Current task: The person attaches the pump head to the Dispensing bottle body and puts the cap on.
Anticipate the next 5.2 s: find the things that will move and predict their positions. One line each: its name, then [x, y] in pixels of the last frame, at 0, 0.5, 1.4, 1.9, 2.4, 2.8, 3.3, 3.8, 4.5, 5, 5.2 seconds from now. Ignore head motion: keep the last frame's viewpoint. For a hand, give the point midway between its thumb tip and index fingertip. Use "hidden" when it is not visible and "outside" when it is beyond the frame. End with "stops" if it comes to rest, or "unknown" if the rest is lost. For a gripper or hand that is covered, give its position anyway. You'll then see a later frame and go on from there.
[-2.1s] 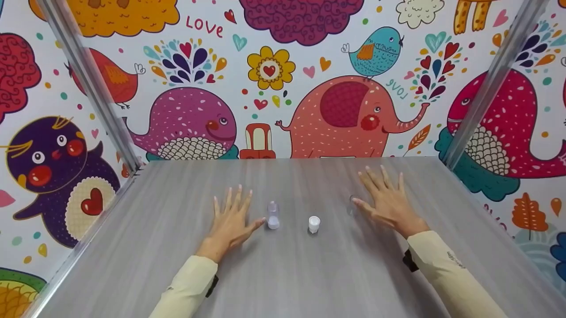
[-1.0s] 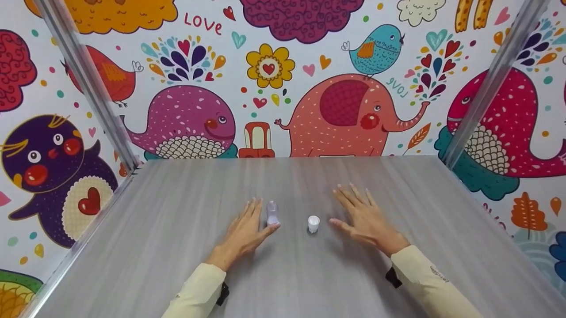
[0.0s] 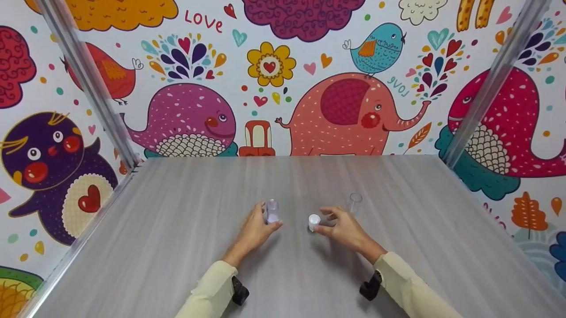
white pump head: [314, 222] [313, 222] [313, 222] [314, 219] [312, 212] [310, 207] [304, 206] [300, 204] [292, 201] [286, 197] [282, 196]
right hand: [317, 223] [312, 229] [312, 229] [312, 226] [311, 219] [307, 215] [300, 211] [296, 208] [286, 206] [284, 202] [280, 200]

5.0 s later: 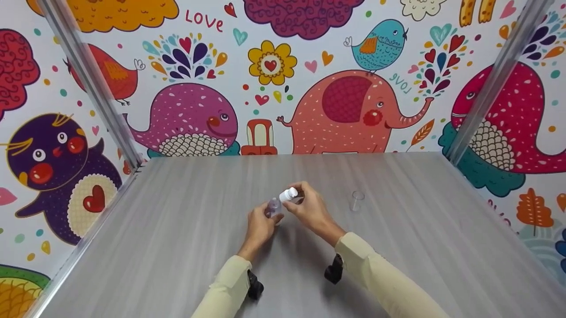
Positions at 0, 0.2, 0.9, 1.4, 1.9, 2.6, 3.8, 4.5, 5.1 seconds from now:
white pump head: [288, 195] [284, 194] [276, 192] [276, 194] stops
right hand: [286, 201] [282, 199] [274, 195] [273, 199] [273, 201] [272, 204] [272, 199] stops

